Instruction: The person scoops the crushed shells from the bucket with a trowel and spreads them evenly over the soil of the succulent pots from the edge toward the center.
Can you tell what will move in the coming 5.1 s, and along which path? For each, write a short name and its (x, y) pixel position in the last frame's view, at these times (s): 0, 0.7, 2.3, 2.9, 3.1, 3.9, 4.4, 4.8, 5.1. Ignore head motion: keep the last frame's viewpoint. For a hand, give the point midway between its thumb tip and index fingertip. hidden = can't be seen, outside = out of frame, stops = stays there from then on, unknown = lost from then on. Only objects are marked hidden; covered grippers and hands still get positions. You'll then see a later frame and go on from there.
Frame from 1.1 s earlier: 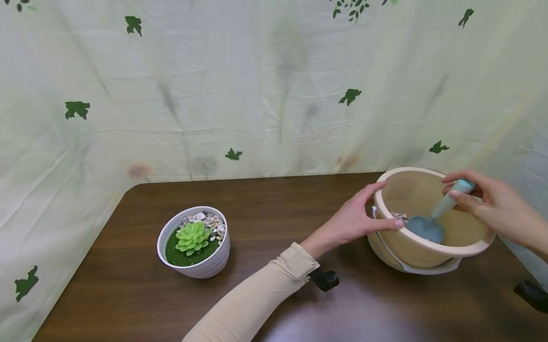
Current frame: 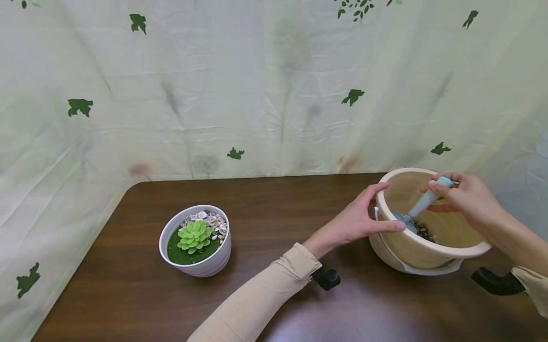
light blue trowel: (418, 209) (420, 209) (446, 202) (446, 196) (439, 196) (408, 193) (386, 192) (370, 195) (359, 196)
left hand: (387, 203) (387, 203) (382, 201) (374, 216) (368, 219) (347, 249) (319, 265) (290, 270) (271, 279)
right hand: (420, 184) (433, 184) (482, 180) (493, 181) unknown

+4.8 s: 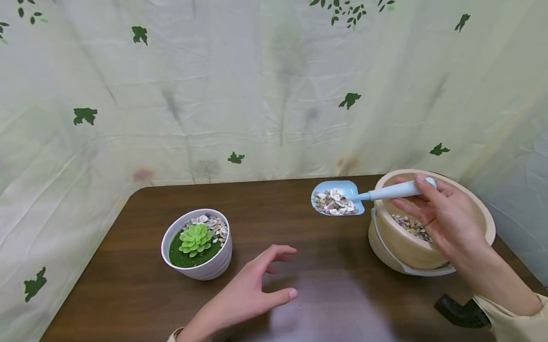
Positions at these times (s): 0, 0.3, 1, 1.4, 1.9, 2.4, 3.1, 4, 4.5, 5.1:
light blue trowel: (366, 196) (355, 197) (330, 200) (316, 203) (294, 213) (275, 214) (257, 208) (252, 205) stops
left hand: (289, 271) (270, 280) (215, 295) (176, 293) (158, 264) (163, 244) (180, 237) stops
right hand: (406, 179) (393, 181) (371, 184) (354, 186) (328, 193) (303, 193) (282, 189) (271, 187) (269, 187) (266, 189)

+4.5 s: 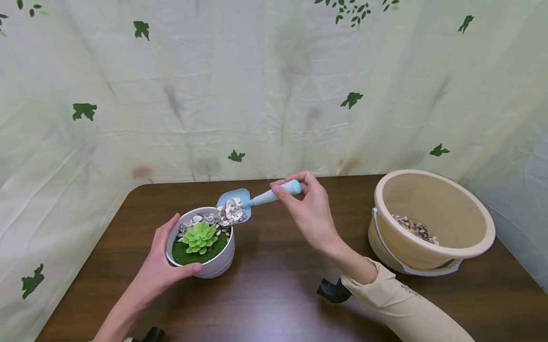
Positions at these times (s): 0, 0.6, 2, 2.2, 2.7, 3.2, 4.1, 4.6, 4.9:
right hand: (270, 186) (268, 188) (268, 190) (270, 190) (267, 192) (269, 192) (270, 197) (267, 199) (263, 202)

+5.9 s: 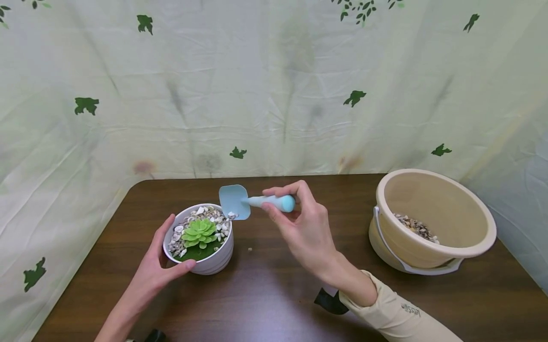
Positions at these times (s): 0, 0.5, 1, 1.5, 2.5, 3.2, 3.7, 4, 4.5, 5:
light blue trowel: (251, 201) (244, 201) (244, 198) (270, 190) (378, 172) (434, 168) (458, 171) (459, 178) (449, 191) (441, 197)
left hand: (177, 236) (177, 236) (177, 236) (175, 237) (164, 243) (162, 275) (220, 275) (249, 265) (292, 241) (323, 223)
right hand: (262, 204) (257, 208) (262, 204) (300, 181) (435, 162) (500, 154) (529, 147) (517, 150) (480, 168) (456, 172)

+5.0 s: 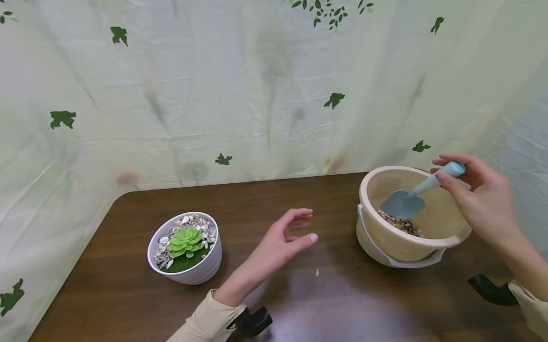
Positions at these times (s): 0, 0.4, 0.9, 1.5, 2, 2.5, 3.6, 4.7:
light blue trowel: (418, 191) (416, 192) (410, 198) (409, 199) (415, 209) (412, 213) (402, 205) (427, 195)
left hand: (308, 223) (328, 213) (350, 203) (368, 198) stops
right hand: (429, 166) (424, 166) (415, 170) (409, 171) (406, 177) (401, 182) (412, 174) (456, 173)

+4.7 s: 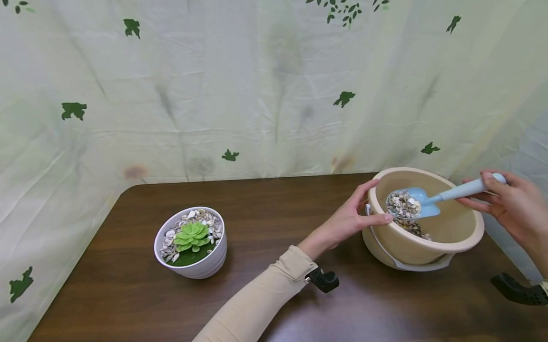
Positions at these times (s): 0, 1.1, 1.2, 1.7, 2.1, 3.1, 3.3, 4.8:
light blue trowel: (438, 198) (423, 190) (417, 190) (389, 189) (369, 189) (322, 200) (312, 204) (272, 216)
left hand: (376, 198) (351, 221) (347, 223) (319, 237) (296, 251) (208, 299) (186, 302) (173, 238)
right hand: (469, 176) (465, 179) (460, 178) (433, 178) (411, 175) (355, 179) (345, 181) (300, 193)

